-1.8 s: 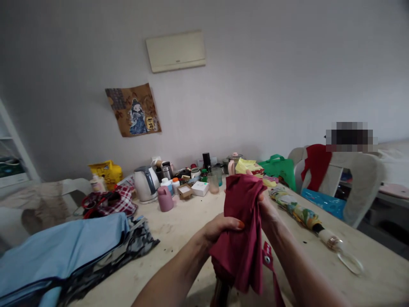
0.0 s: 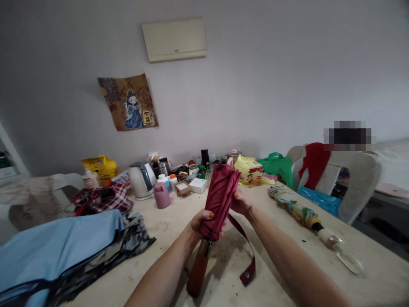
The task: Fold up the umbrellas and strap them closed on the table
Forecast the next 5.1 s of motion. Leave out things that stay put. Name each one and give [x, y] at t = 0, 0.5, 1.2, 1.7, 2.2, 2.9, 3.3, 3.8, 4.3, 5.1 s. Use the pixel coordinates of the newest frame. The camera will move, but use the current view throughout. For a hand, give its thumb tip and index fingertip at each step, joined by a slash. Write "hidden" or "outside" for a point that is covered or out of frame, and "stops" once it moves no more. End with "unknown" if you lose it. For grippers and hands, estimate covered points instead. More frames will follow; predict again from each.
maroon folding umbrella: [214, 218] [222, 222] [222, 221] [221, 212] [220, 219] [193, 203] [195, 202] [199, 196] stops
left hand: [212, 217]/[223, 218] [229, 229]/[232, 215] [223, 232]/[232, 209] [226, 225]/[218, 201] [228, 230]/[230, 213] [194, 206]/[204, 200] [197, 205]/[202, 198] [207, 205]/[202, 196] [205, 207]/[200, 196] [205, 205]/[197, 196]
right hand: [234, 192]/[223, 184] [229, 178]/[231, 175] [236, 176]/[234, 176] [219, 187]/[222, 186] [225, 181]/[223, 179] [211, 205]/[207, 187] [220, 189]/[225, 198] [207, 203]/[210, 210] [206, 206]/[208, 210] [207, 203]/[212, 208]

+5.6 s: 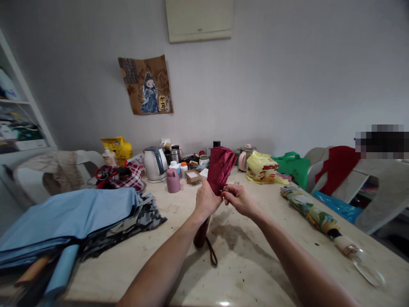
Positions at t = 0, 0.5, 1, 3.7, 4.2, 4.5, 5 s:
maroon folding umbrella: [215, 185] [217, 186] [222, 186] [358, 235] stops
light blue umbrella with black lining: [73, 219] [73, 219] [73, 219] outside [200, 219] [220, 224] [234, 223]
left hand: [222, 195]/[211, 184] [223, 196]/[212, 185] [222, 196]/[217, 183] [21, 172]/[3, 163] [197, 159]/[196, 143] [218, 164]/[217, 149] [208, 192]/[208, 194]
right hand: [223, 194]/[227, 202] [224, 195]/[226, 203] [215, 192]/[219, 184] unknown

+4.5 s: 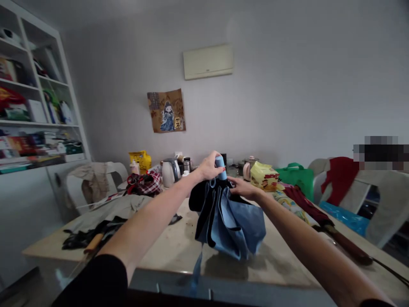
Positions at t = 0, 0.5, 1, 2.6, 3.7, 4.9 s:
light blue umbrella with black lining: [225, 213] [236, 216] [217, 216] [237, 227] [205, 213] [190, 222]
left hand: [223, 169]/[221, 158] [216, 191]/[216, 192] [195, 194]/[193, 199] [198, 201]/[200, 192] [166, 213]/[165, 200] [125, 220]/[118, 218]
right hand: [226, 193]/[219, 179] [239, 193]/[241, 191] [253, 187]/[253, 183] [283, 212]/[285, 203] [270, 184]/[274, 185] [257, 217]/[253, 205]

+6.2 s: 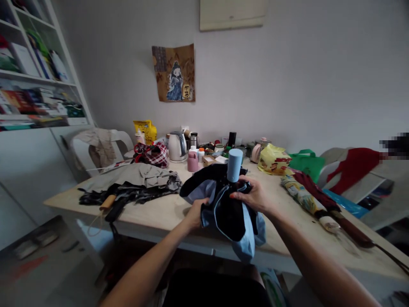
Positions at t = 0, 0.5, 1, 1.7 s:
light blue umbrella with black lining: [227, 207] [220, 212] [223, 208] [215, 203]
left hand: [211, 207]/[212, 201] [168, 191]/[166, 184] [208, 191]/[212, 184] [203, 197]/[211, 191]
right hand: [232, 192]/[235, 185] [267, 190]/[275, 174] [259, 200]/[259, 196] [254, 211]/[255, 217]

